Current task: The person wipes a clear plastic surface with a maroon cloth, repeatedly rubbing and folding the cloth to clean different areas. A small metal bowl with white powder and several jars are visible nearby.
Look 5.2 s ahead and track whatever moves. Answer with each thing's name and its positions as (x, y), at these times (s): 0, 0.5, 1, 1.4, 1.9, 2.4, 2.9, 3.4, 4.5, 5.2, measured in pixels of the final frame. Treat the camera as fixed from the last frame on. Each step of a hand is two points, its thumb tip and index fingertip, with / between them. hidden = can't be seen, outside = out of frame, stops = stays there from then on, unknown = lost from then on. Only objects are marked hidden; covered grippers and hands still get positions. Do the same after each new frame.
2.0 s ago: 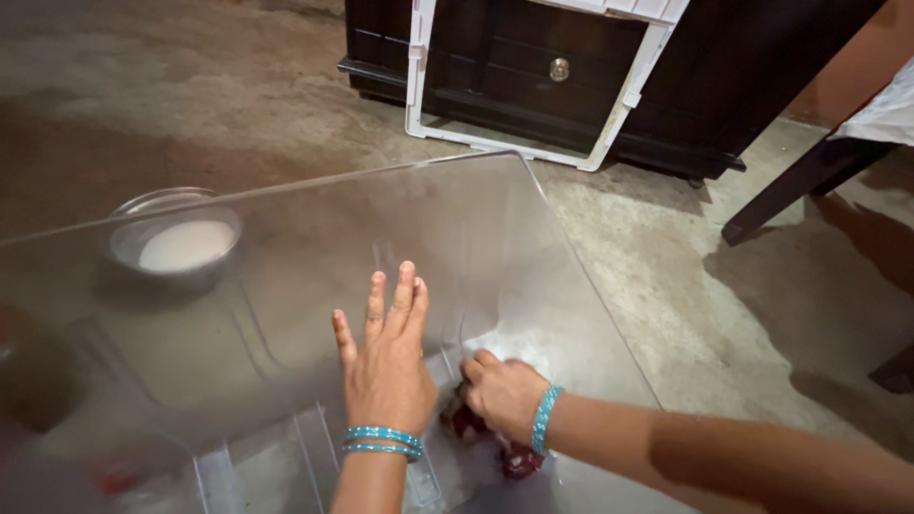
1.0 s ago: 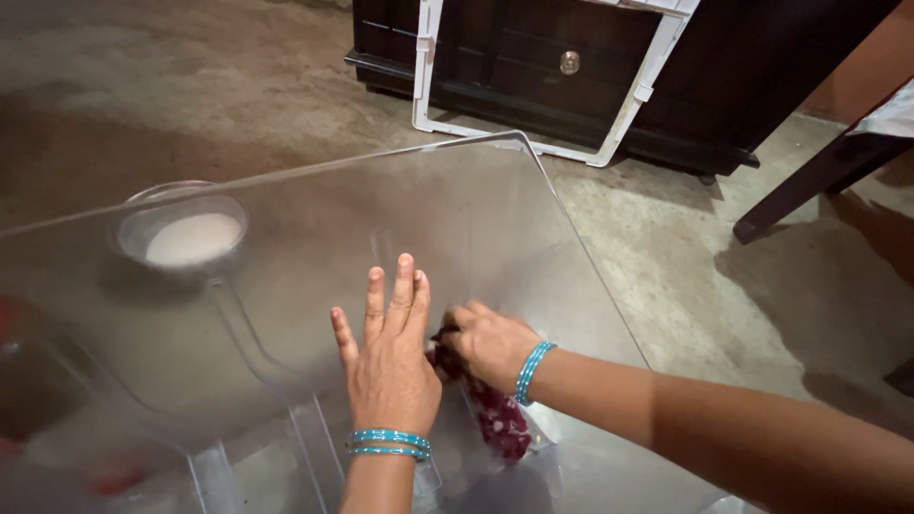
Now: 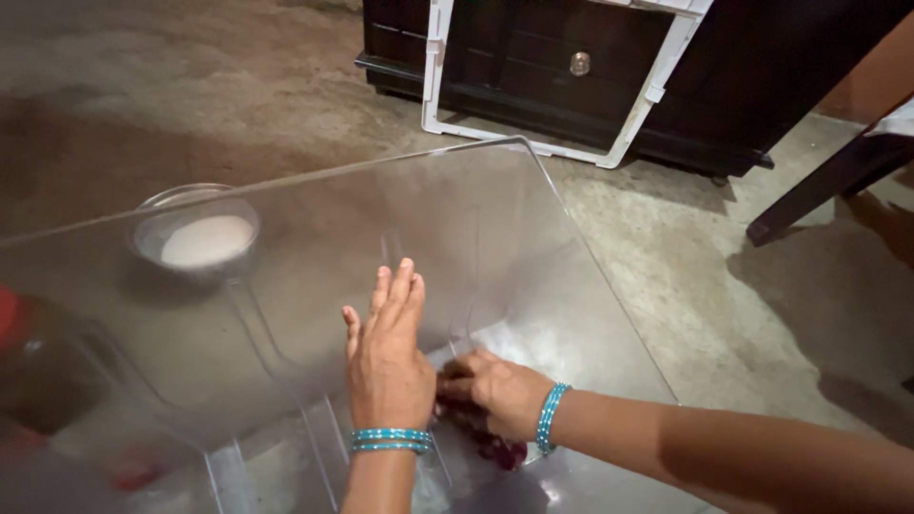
clear plastic fridge drawer: (326, 388) (321, 381) (330, 388) (333, 376) (335, 379) (347, 378) (364, 411) (373, 410) stops
maroon patterned cloth: (477, 425) (473, 398) (452, 456) (449, 422) (422, 462) (419, 431) (380, 461) (389, 472) (285, 467) (266, 482)
left hand: (400, 340)/(420, 274) (399, 333)/(418, 271) (376, 300)/(393, 274) (369, 291)/(362, 316) (336, 282)/(346, 312) (342, 279)/(351, 307) (352, 282)/(334, 303) (148, 334)/(117, 315) (10, 392)/outside outside
right hand: (486, 410)/(432, 389) (458, 358)/(418, 342) (484, 463)/(443, 464) (411, 389)/(382, 372) (444, 448)/(405, 438) (374, 405)/(342, 380) (377, 460)/(347, 447) (377, 460)/(347, 445) (271, 485)/(218, 462) (271, 496)/(230, 469)

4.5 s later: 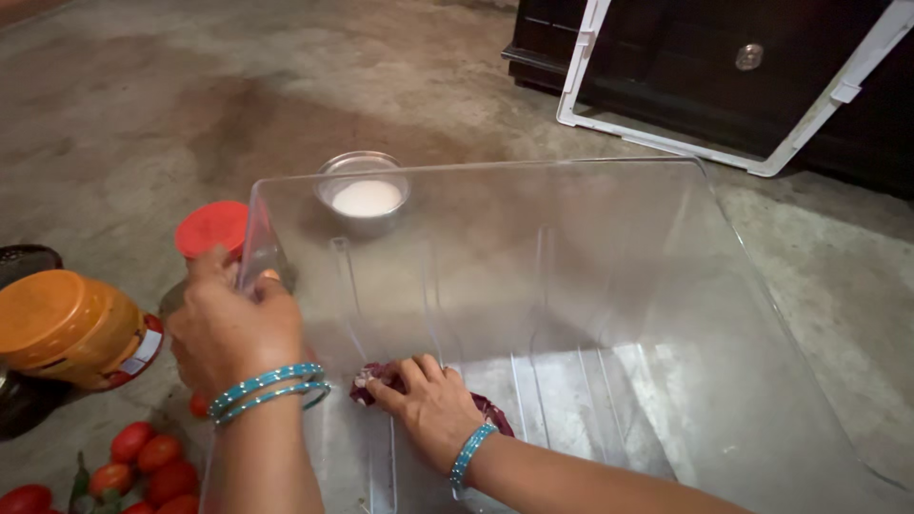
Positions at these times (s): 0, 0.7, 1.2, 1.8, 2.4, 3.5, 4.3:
clear plastic fridge drawer: (514, 364) (509, 366) (503, 376) (478, 363) (484, 314) (485, 312) (501, 309)
maroon patterned cloth: (421, 397) (407, 405) (430, 408) (430, 408) (430, 408) (430, 408) (405, 311)
left hand: (268, 285)/(236, 258) (250, 285)/(246, 307) (255, 287)/(249, 306) (251, 284)/(246, 305) (217, 239)/(218, 271) (266, 322)/(242, 279) (256, 297)/(242, 291)
right hand: (404, 411)/(368, 381) (406, 419)/(376, 389) (470, 274)/(431, 231) (485, 185)/(509, 192) (483, 75)/(508, 105) (474, 107)/(483, 91) (396, 343)/(350, 318)

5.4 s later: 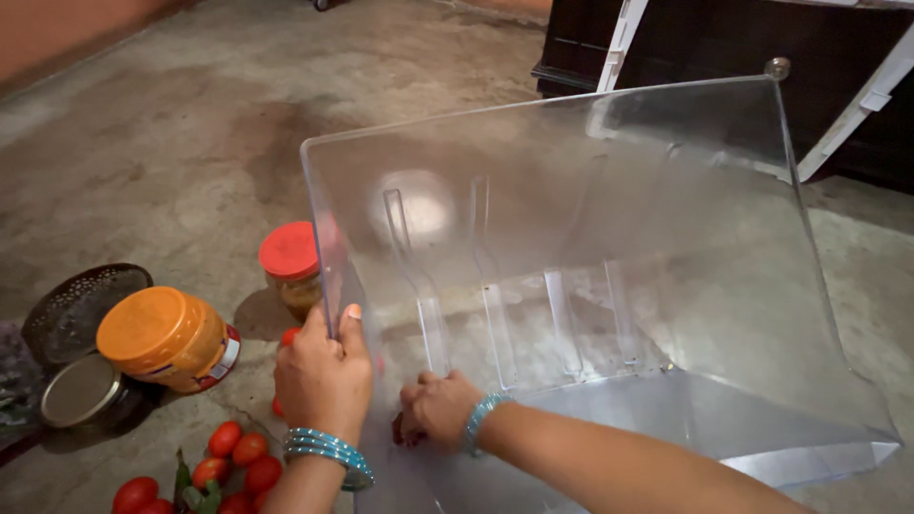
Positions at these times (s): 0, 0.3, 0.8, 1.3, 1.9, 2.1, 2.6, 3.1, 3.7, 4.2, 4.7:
maroon patterned cloth: (410, 425) (396, 358) (397, 376) (362, 299) (334, 280) (339, 243) (348, 268) (352, 266) (345, 254) (361, 289) (383, 348)
left hand: (355, 308)/(341, 309) (360, 295)/(345, 322) (340, 295)/(342, 305) (328, 296)/(341, 317) (314, 296)/(344, 328) (324, 298)/(338, 323) (323, 299)/(343, 314) (324, 303)/(342, 313) (324, 307)/(338, 312) (325, 303)/(337, 311) (324, 295)/(338, 315)
right hand: (424, 436)/(412, 435) (403, 317)/(394, 297) (405, 339)/(402, 335) (360, 286)/(348, 276) (357, 320)/(340, 261) (352, 256)/(346, 207) (360, 274)/(355, 236) (359, 300)/(355, 249) (355, 291)/(341, 229) (368, 318)/(364, 273) (380, 343)/(378, 319)

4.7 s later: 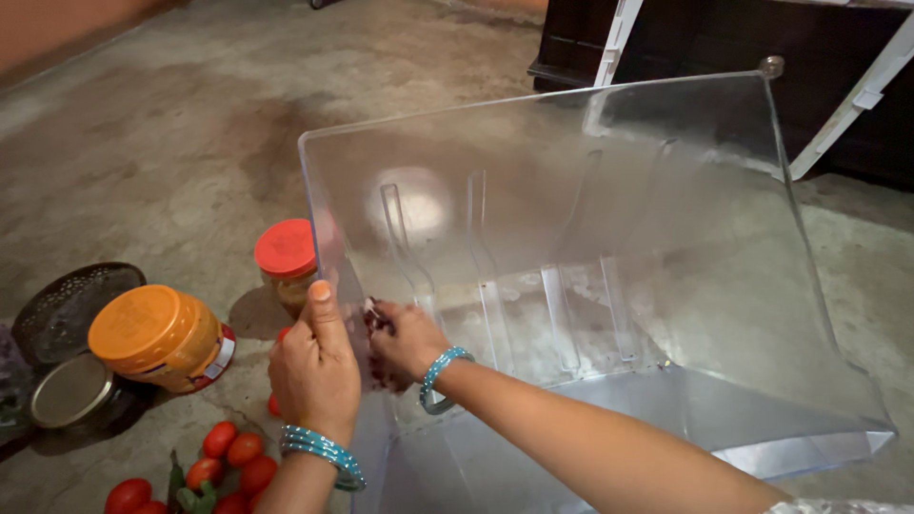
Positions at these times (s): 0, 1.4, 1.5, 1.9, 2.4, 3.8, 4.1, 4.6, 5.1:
clear plastic fridge drawer: (568, 300) (565, 299) (564, 297) (565, 304) (562, 308) (552, 301) (572, 291) (598, 278) (599, 280)
maroon patterned cloth: (380, 340) (393, 329) (390, 342) (405, 425) (411, 438) (380, 409) (399, 416) (385, 386) (369, 313)
left hand: (321, 285)/(335, 306) (339, 286)/(343, 307) (340, 287)/(343, 306) (338, 287)/(345, 312) (336, 290)/(343, 314) (330, 286)/(340, 306) (329, 294)/(330, 293) (343, 289)/(339, 290) (323, 302)/(328, 355)
right hand: (377, 335)/(375, 312) (410, 361)/(378, 327) (414, 376)/(381, 345) (426, 438)/(407, 437) (409, 420)/(390, 438) (376, 412)/(363, 362) (405, 419)/(366, 387) (381, 423)/(363, 358) (373, 330)/(366, 274)

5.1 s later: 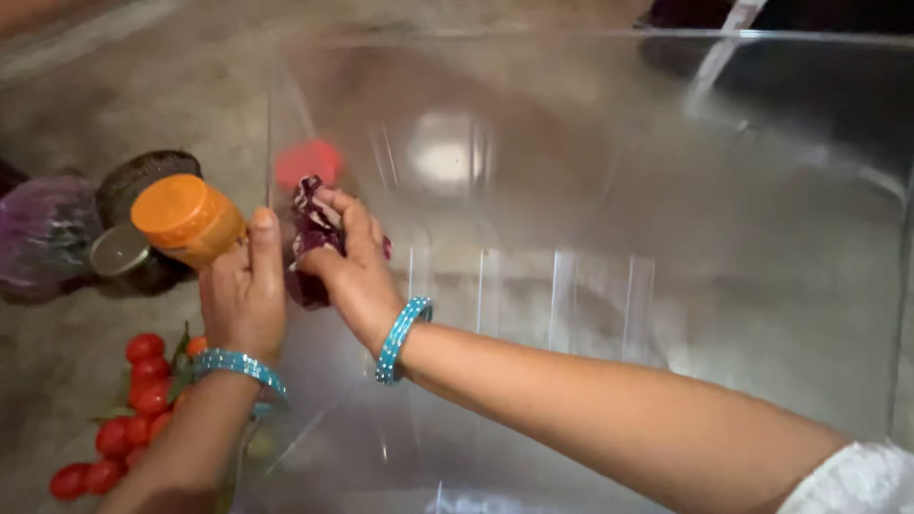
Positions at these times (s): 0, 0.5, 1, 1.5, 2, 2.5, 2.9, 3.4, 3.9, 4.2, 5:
clear plastic fridge drawer: (578, 286) (548, 296) (509, 328) (516, 312) (517, 314) (515, 315) (506, 314) (499, 308) (506, 308) stops
maroon patterned cloth: (318, 240) (298, 328) (297, 394) (356, 323) (364, 365) (362, 366) (357, 412) (369, 361) (394, 357) (457, 358) (402, 355)
left hand: (266, 214)/(280, 267) (260, 252)/(300, 290) (261, 279)/(293, 267) (287, 276)/(301, 261) (290, 278)/(302, 261) (283, 282)/(297, 260) (283, 277)/(297, 262) (280, 275)/(297, 265) (280, 277)/(285, 269) stops
right hand: (315, 257)/(328, 202) (299, 355)/(303, 288) (278, 406)/(302, 356) (366, 326)/(352, 281) (374, 375)/(355, 359) (364, 378)/(360, 363) (350, 413)/(337, 416) (387, 363)/(351, 349) (419, 369)/(381, 359) (446, 366)/(448, 345) (409, 374)/(381, 377)

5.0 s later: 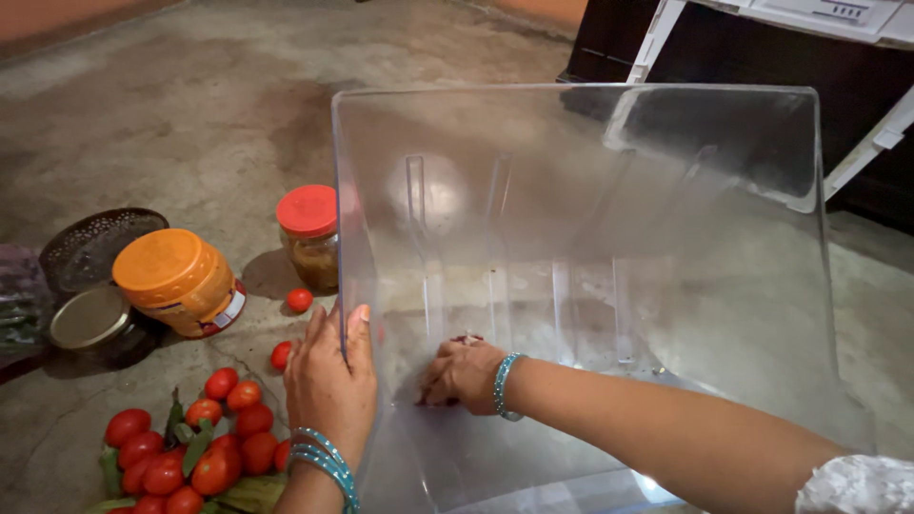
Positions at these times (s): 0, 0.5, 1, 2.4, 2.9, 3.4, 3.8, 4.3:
clear plastic fridge drawer: (578, 303) (574, 304) (577, 305) (578, 315) (567, 309) (555, 304) stops
maroon patterned cloth: (446, 383) (451, 336) (448, 381) (439, 484) (469, 473) (483, 475) (486, 466) (502, 461)
left hand: (363, 312)/(351, 307) (364, 314)/(350, 298) (366, 315)/(350, 294) (372, 297)/(332, 270) (383, 298)/(326, 218) (452, 401)/(441, 350) (482, 415)/(447, 356) (492, 393)/(457, 390)
right hand: (457, 398)/(428, 410) (445, 297)/(421, 276) (456, 385)/(431, 382) outside/(427, 462) outside/(461, 453) (495, 513)/(472, 433) (496, 508)/(477, 446) (493, 507)/(476, 456)

